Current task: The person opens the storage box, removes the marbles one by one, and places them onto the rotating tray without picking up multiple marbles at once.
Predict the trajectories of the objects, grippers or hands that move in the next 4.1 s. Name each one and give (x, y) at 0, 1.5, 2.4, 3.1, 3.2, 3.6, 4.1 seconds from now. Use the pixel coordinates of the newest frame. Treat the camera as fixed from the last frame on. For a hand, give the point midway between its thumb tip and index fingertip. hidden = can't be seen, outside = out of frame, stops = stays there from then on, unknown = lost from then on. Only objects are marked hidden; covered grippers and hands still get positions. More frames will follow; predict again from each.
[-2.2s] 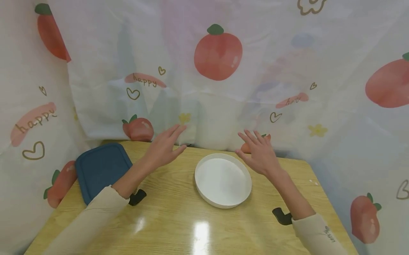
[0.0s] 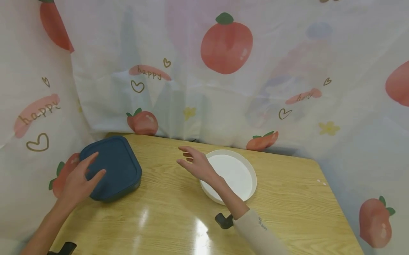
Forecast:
dark blue box lid: (111, 167) (109, 167) (110, 166) (112, 166) (113, 166) (116, 164) (122, 162)
dark blue storage box: (112, 174) (111, 173) (112, 173) (113, 173) (114, 172) (118, 171) (123, 169)
left hand: (110, 161) (96, 176) (98, 176) (101, 176) (101, 176) (104, 173) (109, 170)
right hand: (185, 154) (147, 164) (142, 164) (142, 164) (143, 164) (147, 164) (152, 164)

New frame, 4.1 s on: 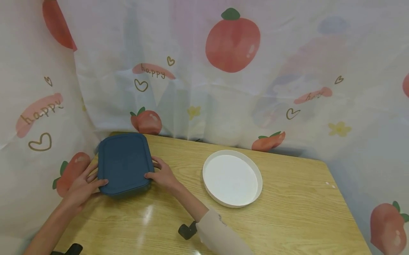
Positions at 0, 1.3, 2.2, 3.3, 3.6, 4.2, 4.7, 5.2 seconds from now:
dark blue box lid: (125, 163) (152, 159) (168, 159) (174, 166) stops
dark blue storage box: (126, 169) (153, 166) (168, 166) (175, 170) stops
left hand: (112, 170) (140, 162) (155, 160) (161, 167) (161, 168) stops
right hand: (155, 164) (180, 165) (194, 169) (201, 176) (201, 177) (201, 179) (200, 178) (198, 181)

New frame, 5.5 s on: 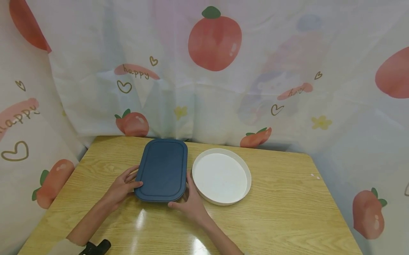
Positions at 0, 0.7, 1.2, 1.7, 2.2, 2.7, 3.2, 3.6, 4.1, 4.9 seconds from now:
dark blue box lid: (162, 169) (162, 169) (162, 169) (162, 169) (162, 169) (162, 170) (161, 169) (160, 167) (156, 160) (146, 149)
left hand: (149, 172) (151, 174) (166, 188) (173, 199) (171, 198) (171, 199) (169, 198) (168, 195) (161, 186) (143, 174)

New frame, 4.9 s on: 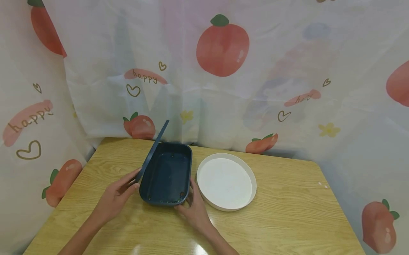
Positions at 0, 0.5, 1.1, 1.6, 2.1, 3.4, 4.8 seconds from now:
dark blue box lid: (152, 152) (137, 151) (124, 152) (113, 159) hidden (101, 176) (104, 178)
left hand: (149, 176) (131, 167) (112, 164) (97, 169) unknown

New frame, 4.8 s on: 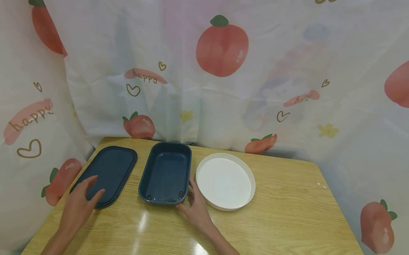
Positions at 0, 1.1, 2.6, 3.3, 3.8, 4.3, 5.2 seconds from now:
left hand: (110, 184) (154, 176) (184, 180) (188, 185) (188, 187) (188, 188) (190, 192)
right hand: (190, 188) (191, 188) (227, 195) (245, 198) (246, 201) stops

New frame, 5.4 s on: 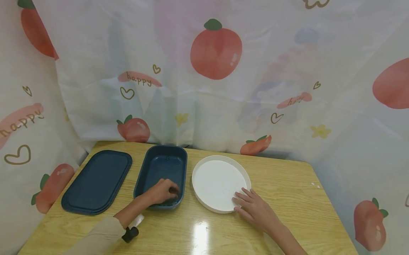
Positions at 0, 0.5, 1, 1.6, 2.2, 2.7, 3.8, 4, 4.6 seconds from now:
dark red marble: (177, 196) (178, 189) (185, 170) (206, 168) (223, 175) (223, 179) (225, 183) stops
left hand: (187, 195) (187, 190) (193, 171) (213, 168) (230, 175) (230, 178) stops

